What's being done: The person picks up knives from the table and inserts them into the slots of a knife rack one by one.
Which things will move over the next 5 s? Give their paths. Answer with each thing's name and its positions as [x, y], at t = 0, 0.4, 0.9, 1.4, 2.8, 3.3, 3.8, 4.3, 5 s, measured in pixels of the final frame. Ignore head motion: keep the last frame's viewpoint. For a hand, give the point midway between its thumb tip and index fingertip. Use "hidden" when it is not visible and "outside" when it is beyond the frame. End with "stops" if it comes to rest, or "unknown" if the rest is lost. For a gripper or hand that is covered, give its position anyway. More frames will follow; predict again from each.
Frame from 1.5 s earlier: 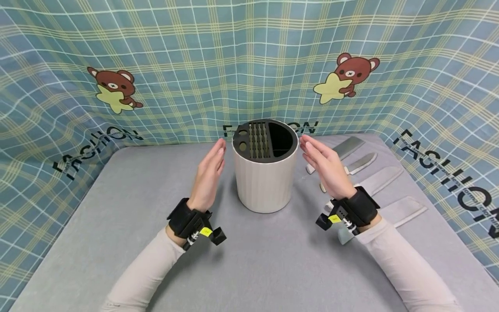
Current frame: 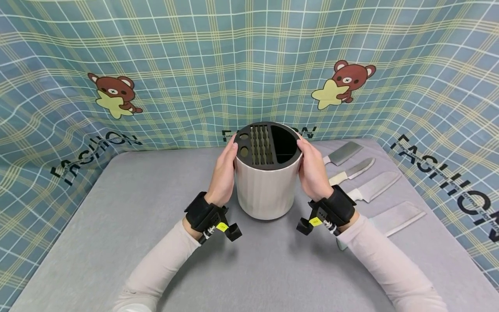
white cylindrical knife rack with black slotted top: [267, 172] [267, 181] [268, 186] stops
left hand: [235, 137] [233, 146] [235, 153] stops
right hand: [296, 134] [298, 144] [297, 149] [298, 149] [330, 210] [344, 230] [351, 233] [354, 234] [355, 237]

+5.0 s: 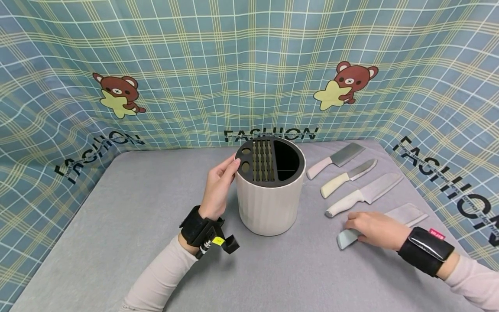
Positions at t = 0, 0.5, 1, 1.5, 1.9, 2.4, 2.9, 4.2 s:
large knife with light blue handle: [384, 224] [375, 221] [371, 215] [368, 207] [377, 200] [379, 188] [376, 174] [376, 145]
right hand: [356, 238] [354, 226] [355, 217] [357, 206] [360, 196] [367, 183] [379, 163] [400, 125]

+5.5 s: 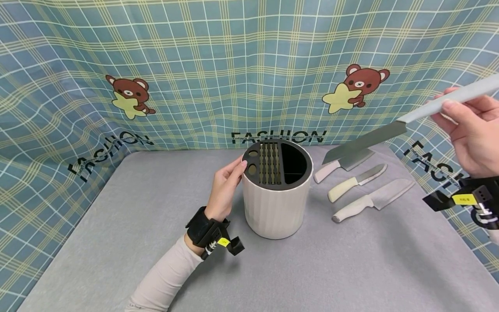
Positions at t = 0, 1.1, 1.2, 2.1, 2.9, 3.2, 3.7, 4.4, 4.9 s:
large knife with light blue handle: [401, 124] [384, 112] [381, 112] [349, 112] [328, 115] [326, 113] [322, 109] [315, 107] [310, 105]
right hand: [450, 96] [429, 89] [425, 88] [387, 88] [362, 88] [359, 86] [354, 78] [344, 72] [338, 69]

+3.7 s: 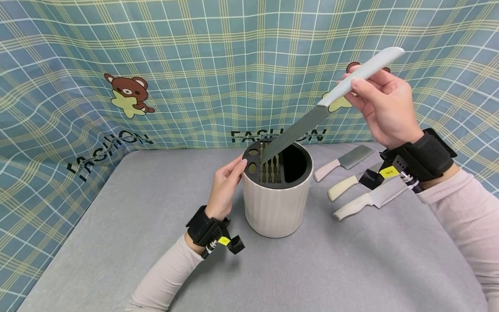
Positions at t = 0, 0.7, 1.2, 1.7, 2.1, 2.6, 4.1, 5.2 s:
large knife with light blue handle: [322, 107] [316, 106] [310, 103] [308, 103] [304, 104] [278, 132] [262, 144] [260, 147]
right hand: [355, 77] [345, 70] [339, 67] [337, 68] [331, 69] [290, 107] [262, 134] [256, 139]

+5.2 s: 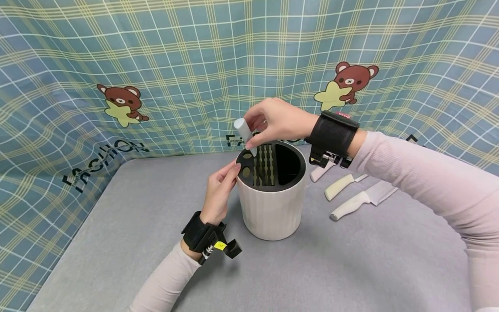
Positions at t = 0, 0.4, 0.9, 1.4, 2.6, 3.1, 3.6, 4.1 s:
right hand: [246, 140] [260, 125] [288, 129] [309, 140] [328, 180] [337, 195] [345, 207] [351, 210]

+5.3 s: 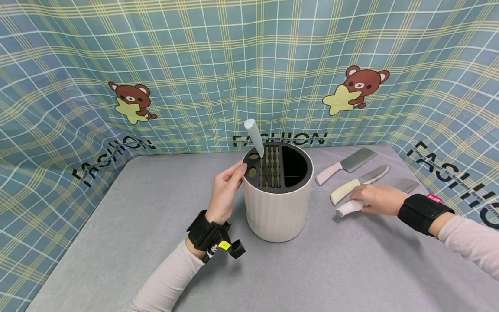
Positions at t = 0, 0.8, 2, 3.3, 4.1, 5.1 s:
chef's knife with white handle and grey end cap: [377, 198] [374, 187] [377, 171] [369, 152] [365, 149] [371, 144]
right hand: [359, 208] [363, 191] [364, 169] [369, 145] [374, 130] [390, 126]

